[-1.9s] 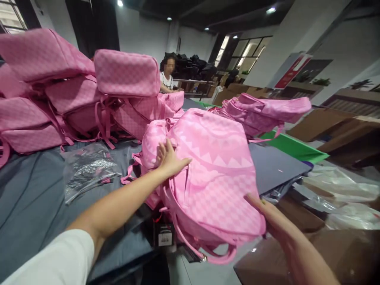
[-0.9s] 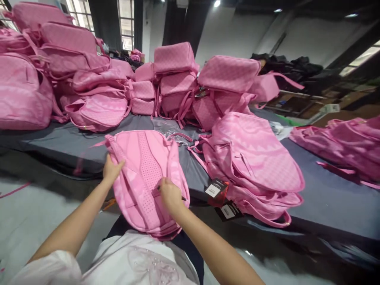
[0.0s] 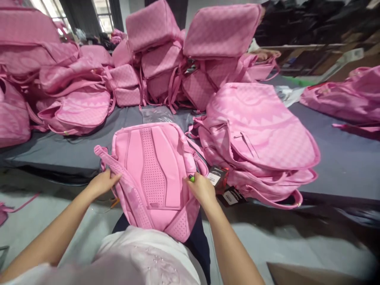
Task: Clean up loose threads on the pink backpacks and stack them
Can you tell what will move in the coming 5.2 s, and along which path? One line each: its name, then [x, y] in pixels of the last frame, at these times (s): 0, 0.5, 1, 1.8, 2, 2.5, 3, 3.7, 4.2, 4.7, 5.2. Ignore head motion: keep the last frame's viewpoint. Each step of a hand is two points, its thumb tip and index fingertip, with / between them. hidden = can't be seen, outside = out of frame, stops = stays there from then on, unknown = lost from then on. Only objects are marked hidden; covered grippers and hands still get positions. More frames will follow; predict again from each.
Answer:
pink shark-print backpack: [154, 178] [149, 170] [152, 169] [145, 156] [146, 156] [145, 154] [146, 155] [146, 169] [162, 192] [162, 187] [166, 186]
green pen-shaped thread burner: [192, 179] [188, 173] [189, 172] [198, 161] [193, 160] [193, 159] [193, 159] [183, 172] [168, 176] [169, 180] [172, 171]
left hand: [120, 170]/[114, 177] [181, 163]/[175, 156] [169, 151]/[165, 142] [175, 160]/[175, 160] [177, 160]/[175, 159] [176, 159]/[174, 160] [177, 160]/[175, 160] [161, 156]/[162, 150] [152, 167]/[152, 167] [158, 161]/[161, 139] [160, 164]/[171, 146]
right hand: [188, 174]/[193, 177] [183, 172]/[189, 174] [184, 171]/[188, 174] [187, 155]/[189, 160] [183, 154]/[185, 158] [183, 153]/[185, 157] [183, 153]/[185, 157] [177, 164]/[179, 152] [161, 169]/[158, 162] [162, 178]/[160, 170] [165, 170]/[163, 164]

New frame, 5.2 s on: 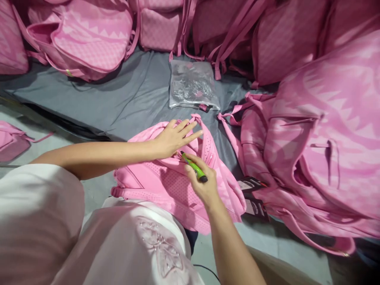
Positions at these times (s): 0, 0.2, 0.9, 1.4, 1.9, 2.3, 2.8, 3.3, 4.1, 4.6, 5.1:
pink shark-print backpack: [178, 178] [177, 175] [178, 170] [178, 171] [176, 169] [175, 169] [174, 169] [175, 168] [177, 165] stops
green pen-shaped thread burner: [195, 168] [199, 163] [193, 164] [189, 162] [186, 161] [182, 161] [185, 161] [185, 161] [185, 160] [187, 161] [184, 160]
left hand: [178, 150]/[202, 131] [180, 148]/[199, 129] [178, 146]/[195, 128] [179, 147]/[196, 128] [178, 145]/[196, 129] [177, 146]/[195, 129] [178, 146]/[196, 128] [178, 145]/[194, 129] [178, 145]/[198, 129] [178, 145]/[196, 129] [175, 146]/[197, 125]
right hand: [186, 164]/[185, 155] [191, 158]/[187, 155] [183, 161]/[180, 156] [179, 158]/[177, 153] [175, 156]/[174, 152] stops

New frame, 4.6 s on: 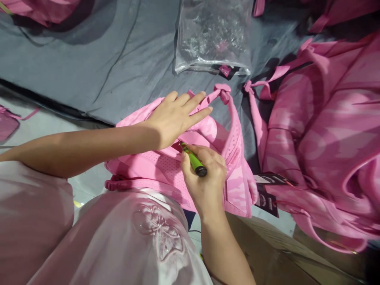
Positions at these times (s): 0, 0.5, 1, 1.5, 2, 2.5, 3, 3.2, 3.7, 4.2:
pink shark-print backpack: [181, 160] [182, 160] [186, 171] [189, 170] [188, 166] [184, 161] [183, 160] [183, 159] [181, 161] [167, 164]
green pen-shaped thread burner: [194, 160] [189, 158] [179, 167] [181, 161] [171, 157] [169, 155] [171, 156] [164, 153] [164, 152] [270, 149]
left hand: [182, 133]/[211, 110] [178, 135]/[213, 104] [156, 142]/[192, 101] [147, 133]/[176, 92] [149, 131]/[179, 93] [151, 130]/[177, 93] [149, 128]/[177, 95] [148, 128]/[177, 95] [147, 127]/[176, 95] [147, 125]/[174, 96]
right hand: [182, 152]/[182, 146] [179, 152]/[179, 147] [167, 162]/[166, 159] [171, 157]/[170, 150] [160, 152]/[159, 142] [158, 150]/[157, 141] [161, 152]/[160, 141] [158, 152]/[155, 141] [157, 149]/[155, 138] [239, 119]/[224, 112]

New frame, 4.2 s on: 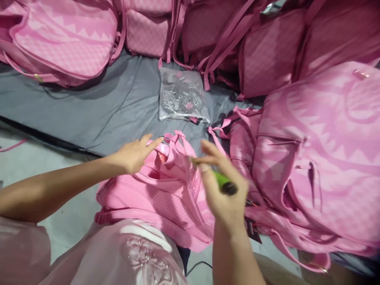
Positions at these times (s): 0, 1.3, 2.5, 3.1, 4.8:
pink shark-print backpack: [157, 194] [161, 225] [155, 206] [157, 211] hidden
green pen-shaped thread burner: [218, 179] [193, 196] [148, 174] [166, 172] hidden
small black and pink packet: [194, 120] [177, 169] hidden hidden hidden
left hand: [140, 160]/[160, 139] [177, 176]/[176, 160] [127, 177]/[127, 155] [129, 176]/[126, 154] unknown
right hand: [199, 160]/[192, 155] [194, 176]/[180, 160] [145, 175]/[145, 172] [171, 172]/[168, 169] unknown

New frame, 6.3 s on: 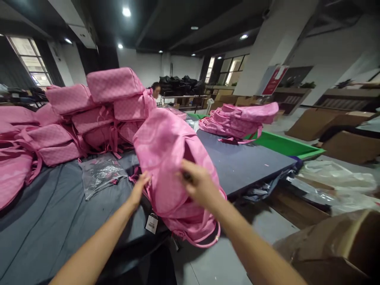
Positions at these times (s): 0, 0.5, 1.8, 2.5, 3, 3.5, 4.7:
pink shark-print backpack: [172, 162] [93, 232] [85, 284] [84, 268] [87, 256] [89, 245] [81, 246]
green pen-shaped thread burner: [188, 177] [156, 221] [150, 260] [125, 231] [138, 231] [132, 236] [132, 222]
right hand: [177, 176]/[174, 179] [148, 229]/[145, 215] [132, 251]/[143, 251] [123, 231]/[128, 212] [135, 230]/[139, 215] [137, 211]/[131, 220] [122, 220]/[126, 222]

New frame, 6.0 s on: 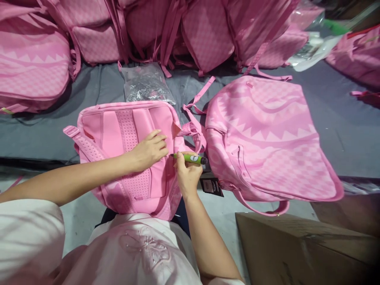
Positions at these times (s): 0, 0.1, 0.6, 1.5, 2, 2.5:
pink shark-print backpack: [131, 158] [131, 158] [134, 161] [141, 191] [145, 180] [144, 178]
green pen-shaped thread burner: [190, 158] [189, 157] [191, 158] [160, 183] [149, 169] [155, 163]
left hand: [166, 153]/[164, 153] [165, 153]/[164, 153] [162, 152]/[160, 150] [131, 152]/[135, 142] [139, 146]/[145, 117] [139, 152]/[150, 122]
right hand: [177, 153]/[179, 156] [177, 152]/[178, 156] [180, 153]/[181, 155] [151, 179]/[145, 169] [140, 165]/[138, 156] [148, 162]/[150, 150]

